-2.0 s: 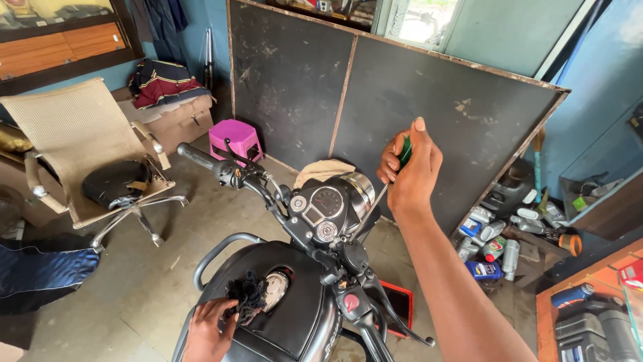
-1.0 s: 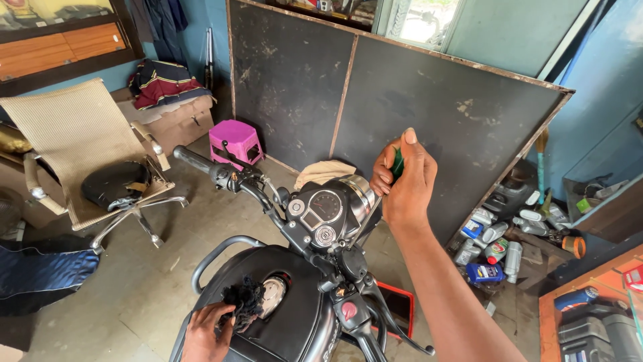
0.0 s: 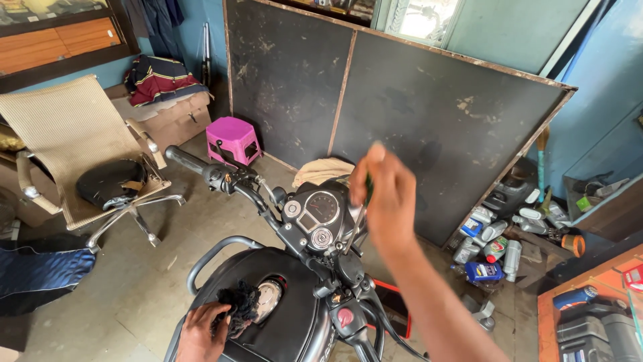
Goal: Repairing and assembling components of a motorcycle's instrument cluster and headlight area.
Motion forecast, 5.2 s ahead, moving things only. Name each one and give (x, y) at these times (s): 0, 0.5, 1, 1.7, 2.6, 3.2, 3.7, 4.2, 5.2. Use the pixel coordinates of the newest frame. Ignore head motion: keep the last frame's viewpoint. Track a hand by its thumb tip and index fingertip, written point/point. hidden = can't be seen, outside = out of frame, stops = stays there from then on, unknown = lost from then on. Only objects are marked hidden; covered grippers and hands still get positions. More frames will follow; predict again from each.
long green-handled screwdriver: (361, 211) (380, 200) (390, 197) (386, 204) (374, 204) (370, 213) (385, 218) (385, 228) (380, 228)
left hand: (226, 321)/(226, 306) (281, 233)/(279, 217) (452, 120)/(429, 146) (449, 128)/(432, 150) (398, 176)/(394, 172) (390, 182)/(389, 180) (412, 199)/(395, 193) (409, 196)/(402, 196) (404, 201)/(401, 197)
right hand: (378, 148)/(363, 186) (403, 130)/(398, 158) (415, 124)/(400, 131) (413, 130)/(400, 152) (386, 163)/(397, 154) (390, 171)/(383, 166) (391, 167)/(406, 160) (422, 201)/(399, 190) (395, 189)/(420, 187)

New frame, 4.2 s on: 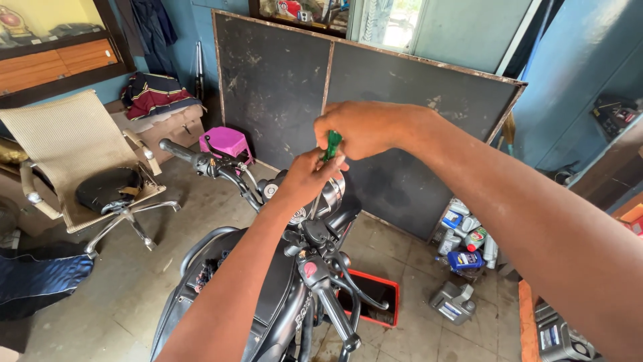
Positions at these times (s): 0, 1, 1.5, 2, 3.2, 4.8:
left hand: (344, 158)/(342, 160) (341, 162)/(343, 162) (342, 181)/(337, 173) (317, 225)/(314, 220) stops
right hand: (343, 153)/(327, 146) (326, 148)/(349, 148) (317, 160)/(337, 151) (336, 167)/(328, 153) (323, 147)/(355, 151) (333, 157)/(333, 150)

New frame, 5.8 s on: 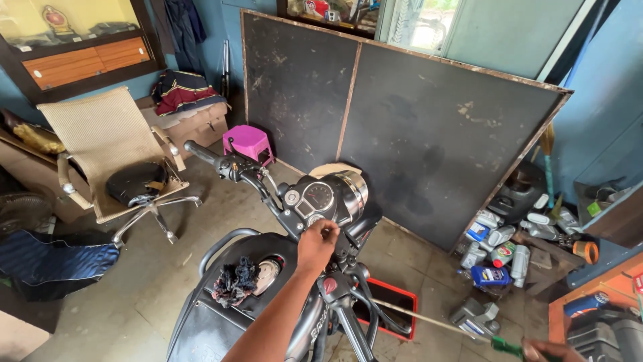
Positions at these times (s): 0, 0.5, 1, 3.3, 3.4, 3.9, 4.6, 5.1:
long green-handled screwdriver: (457, 330) (369, 306) (297, 287) (272, 281) stops
black brake reservoir cap: (342, 244) (342, 244) (342, 244) (342, 244) (342, 244) (339, 240) (345, 309) (274, 295)
left hand: (339, 230)/(332, 230) (337, 230)/(333, 229) (339, 230)/(337, 229) (237, 329)/(223, 317) (248, 344)/(223, 330) (249, 355)/(231, 339) outside/(234, 334) outside/(233, 340)

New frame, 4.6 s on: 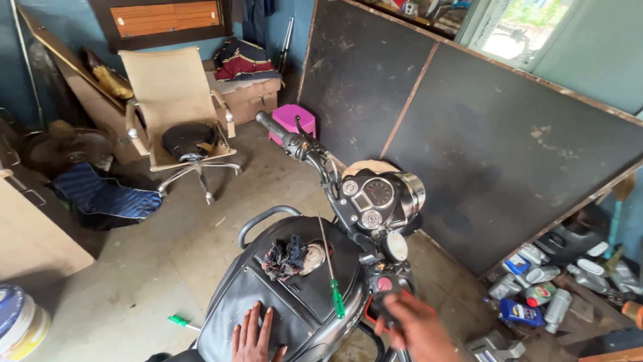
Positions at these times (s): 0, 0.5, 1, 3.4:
black brake reservoir cap: (387, 310) (311, 278) stops
left hand: (283, 346)/(267, 305) (276, 360)/(268, 311) (276, 361)/(266, 311) (271, 325)/(273, 309)
right hand: (391, 300)/(380, 301) (311, 280)/(314, 272) (392, 245)/(405, 237) (392, 243)/(408, 241)

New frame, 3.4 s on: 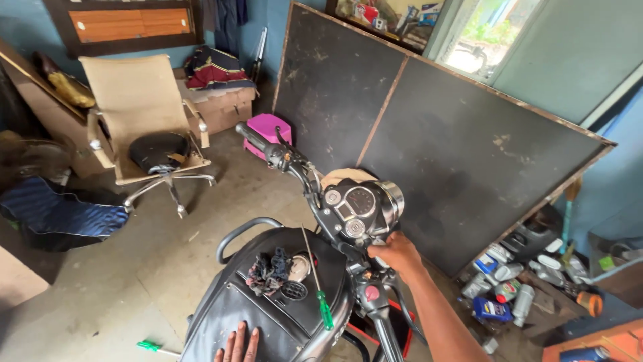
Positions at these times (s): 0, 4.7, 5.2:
right hand: (372, 253)/(387, 249) (392, 267)/(385, 243) (398, 271)/(393, 253)

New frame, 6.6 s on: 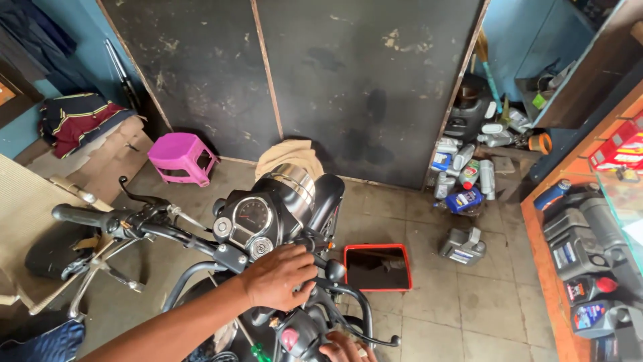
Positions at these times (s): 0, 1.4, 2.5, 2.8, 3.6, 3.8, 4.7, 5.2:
motorcycle handlebar with instrument cluster: (235, 259) (235, 259) (235, 259) (235, 259) (241, 257) (244, 262) (233, 268) (221, 269)
left hand: (311, 285)/(307, 278) (303, 304)/(304, 273) (310, 294)/(306, 271) (309, 269)/(295, 260) (296, 292)/(297, 257) (302, 289)/(302, 255) (252, 285)/(250, 262) outside
right hand: (328, 351)/(330, 347) outside/(339, 343) outside/(337, 346) outside/(337, 346) outside/(335, 333) outside/(333, 333) (367, 327)/(351, 285) (336, 298)/(337, 272)

